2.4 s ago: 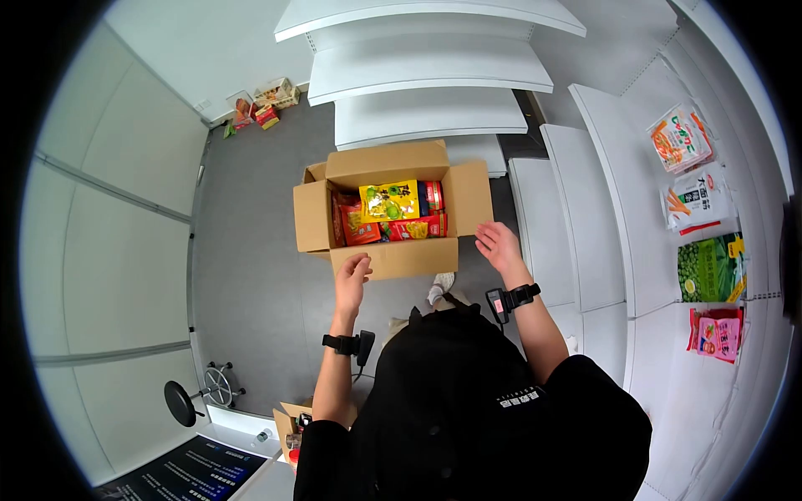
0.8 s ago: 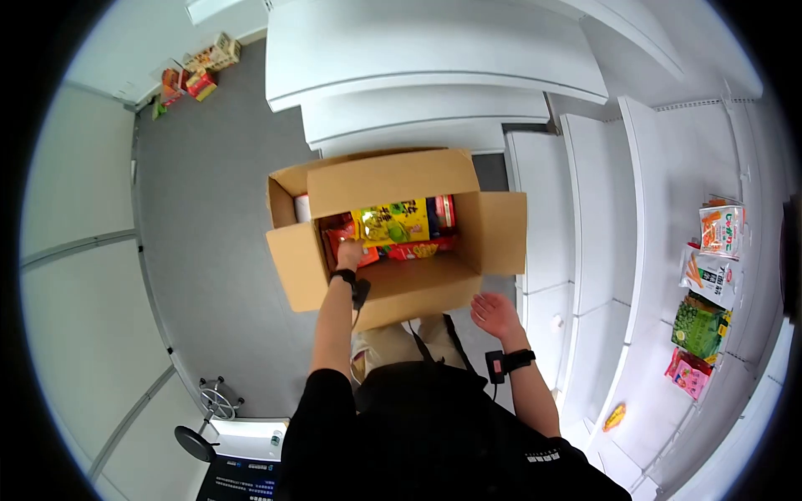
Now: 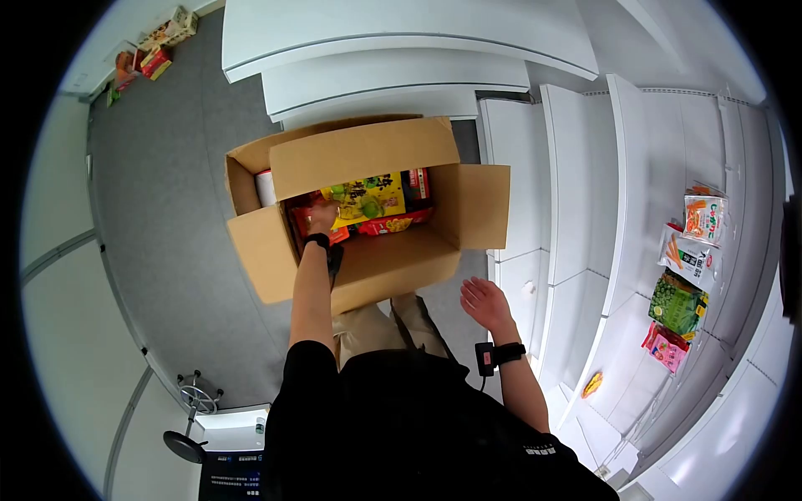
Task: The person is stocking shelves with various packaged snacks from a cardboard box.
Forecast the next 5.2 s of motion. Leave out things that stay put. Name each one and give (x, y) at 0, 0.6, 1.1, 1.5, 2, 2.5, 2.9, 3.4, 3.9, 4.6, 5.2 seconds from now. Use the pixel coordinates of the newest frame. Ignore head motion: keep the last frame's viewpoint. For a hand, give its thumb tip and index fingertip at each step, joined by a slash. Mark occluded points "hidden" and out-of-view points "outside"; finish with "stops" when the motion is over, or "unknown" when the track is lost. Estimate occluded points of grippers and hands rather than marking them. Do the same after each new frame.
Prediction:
yellow candy bag: (366, 200) (379, 209) (434, 246) (490, 271) (501, 257) (540, 272) (565, 302) (578, 360) (577, 392) (583, 396) (601, 380)
left hand: (337, 203)/(336, 204) (359, 215)/(357, 214) (407, 239)/(405, 236) (455, 259)/(456, 255) (440, 273)/(441, 271) (461, 263)/(464, 256) (513, 287)/(514, 261) (552, 361)/(555, 351) (560, 392)/(563, 384) (571, 389)/(571, 382) (590, 369)/(592, 362)
right hand: (484, 282)/(474, 280) (479, 274)/(468, 271) (461, 271)/(450, 271) (472, 263)/(436, 263) (510, 265)/(503, 248) (546, 287)/(546, 269) (572, 324)/(575, 307) (582, 372)/(586, 361) (579, 403)/(582, 394) (582, 410)/(585, 402) (601, 395)/(604, 388)

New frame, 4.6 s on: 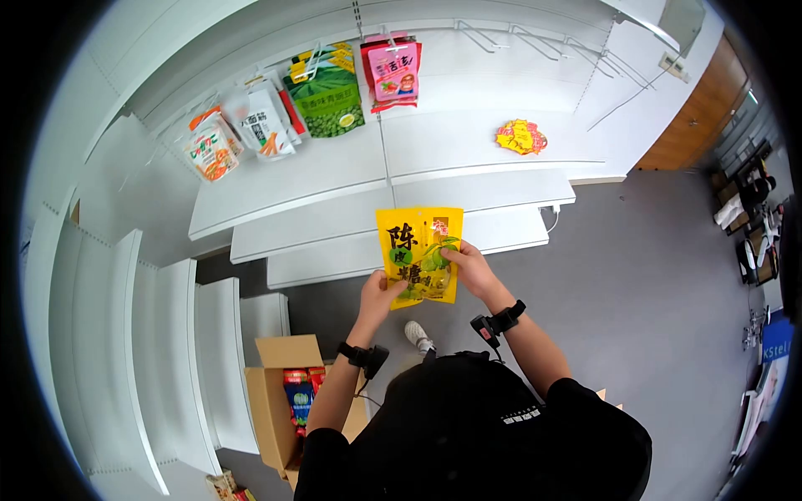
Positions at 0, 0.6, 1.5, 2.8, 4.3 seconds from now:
yellow candy bag: (420, 254) (420, 198) (400, 138) (396, 77) (395, 80)
left hand: (404, 282)/(396, 282) (405, 229)/(398, 227) (382, 168)/(379, 172) (370, 124)/(364, 124) (365, 162)/(363, 165)
right hand: (444, 249)/(436, 242) (443, 196)/(437, 191) (423, 135)/(416, 132) (415, 76)/(409, 75) (426, 92)/(424, 96)

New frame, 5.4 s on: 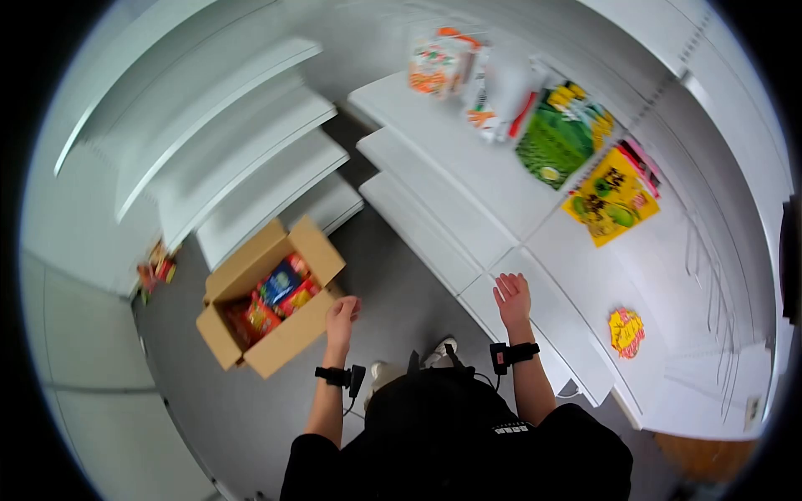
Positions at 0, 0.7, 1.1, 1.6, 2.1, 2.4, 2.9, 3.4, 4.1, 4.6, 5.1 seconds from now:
blue mint candy bag: (278, 283) (278, 283) (278, 283) (278, 283) (278, 283) (278, 283) (277, 284) (267, 282) (243, 294) (196, 309) (185, 341)
left hand: (350, 299)/(357, 300) (260, 373)/(268, 371) (245, 378)/(252, 376) (222, 347)/(228, 346) (213, 321)/(220, 322) (220, 331)/(227, 332) (221, 345)/(227, 346) (225, 364)/(232, 365) (216, 395)/(221, 393) (208, 366)/(213, 363) (225, 351)/(209, 331)
right hand: (521, 274)/(509, 274) (376, 290)/(369, 293) (335, 282)/(330, 287) (308, 264)/(305, 271) (295, 262)/(298, 270) (294, 268)/(296, 270) (295, 284)/(296, 284) (282, 282)/(285, 281) (249, 289)/(252, 287) (214, 298)/(218, 296) (199, 316)/(200, 312)

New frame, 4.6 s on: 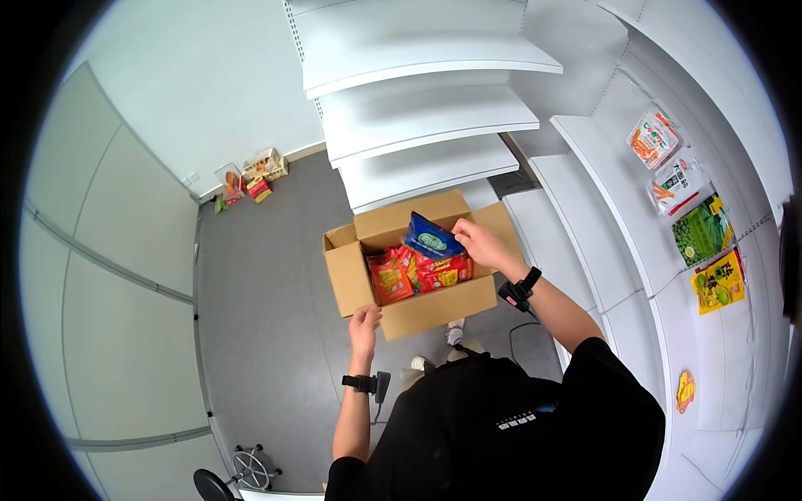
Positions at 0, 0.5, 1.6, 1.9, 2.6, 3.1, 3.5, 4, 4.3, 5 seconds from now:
blue mint candy bag: (432, 238) (447, 267) (559, 285) (618, 314) (660, 341) (678, 325) (684, 317) (695, 304) (709, 299) (726, 292)
left hand: (374, 308)/(377, 307) (431, 298)/(405, 269) (541, 318)/(542, 312) (593, 341)/(592, 336) (635, 362)/(633, 358) (653, 340)/(652, 338) (660, 327)/(659, 326) (673, 311)/(672, 309) (691, 301)/(690, 297) (711, 293)/(710, 287)
right hand: (458, 236)/(459, 236) (477, 247)/(475, 244) (594, 307)/(592, 290) (621, 351)/(618, 335) (647, 376)/(649, 365) (667, 352)/(669, 339) (670, 341)/(673, 331) (681, 326)/(684, 319) (695, 319)/(698, 313) (714, 310)/(717, 304)

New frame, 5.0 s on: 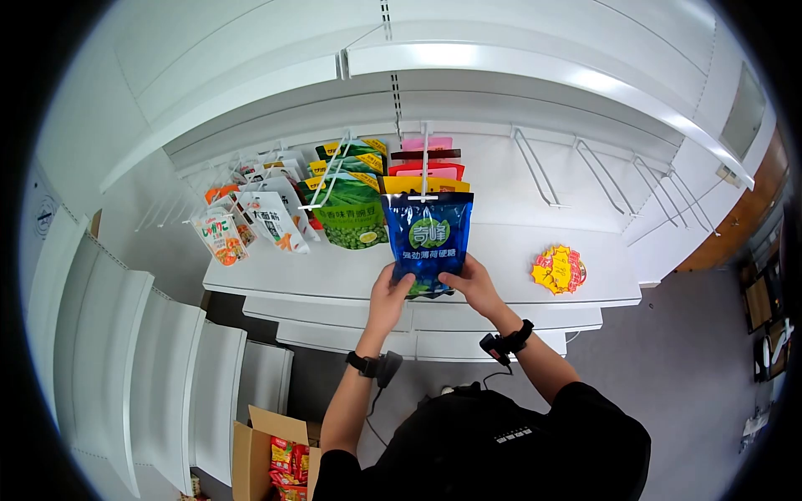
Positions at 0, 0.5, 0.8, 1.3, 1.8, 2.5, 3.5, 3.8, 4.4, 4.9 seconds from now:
blue mint candy bag: (427, 243) (427, 238) (427, 224) (427, 215) stops
left hand: (411, 276)/(408, 263) (414, 271)/(412, 260) (405, 271)/(389, 258) (400, 275)/(395, 266) (396, 285)/(391, 276) (376, 324)/(374, 317) outside outside outside outside
right hand: (442, 277)/(441, 258) (443, 269)/(441, 249) (442, 253)/(442, 234) (440, 243)/(441, 226) (444, 253)/(450, 238) (444, 295)/(444, 285) (354, 421)/(351, 413) (339, 445)/(338, 441) (317, 466)/(318, 467) (301, 448)/(302, 450)

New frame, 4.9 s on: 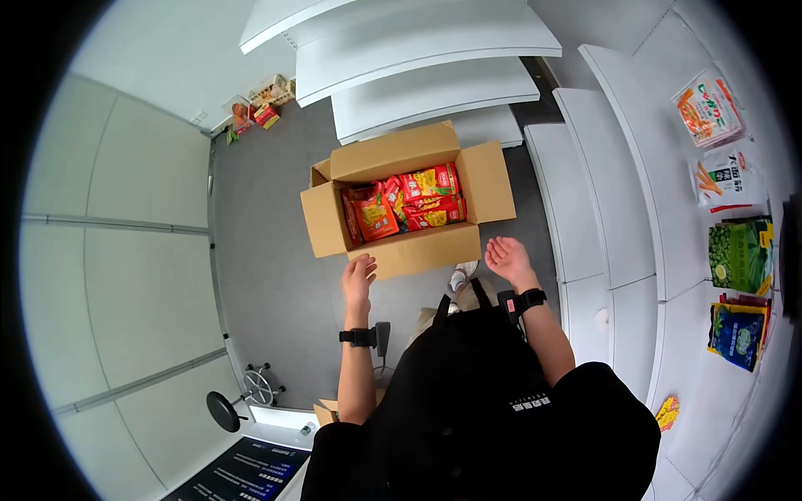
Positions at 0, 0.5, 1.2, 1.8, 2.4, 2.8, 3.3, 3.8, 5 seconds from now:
red onion stick snack bag: (435, 214) (435, 214) (443, 212) (430, 192) (438, 151) (461, 150) (594, 252) (640, 381) (686, 424)
left hand: (363, 258)/(368, 256) (397, 219)/(398, 222) (427, 225)/(425, 225) (421, 199)/(424, 204) (406, 159)/(414, 167) (419, 149)/(429, 161) (554, 234)/(559, 244) (621, 366)/(626, 364) (684, 411)/(691, 402)
right hand: (503, 238)/(498, 237) (497, 222)/(492, 224) (526, 258)/(520, 258) (493, 238)/(487, 238) (455, 176)/(460, 169) (460, 182)/(466, 169) (584, 284)/(590, 271) (622, 401)/(627, 390) (672, 437)/(674, 430)

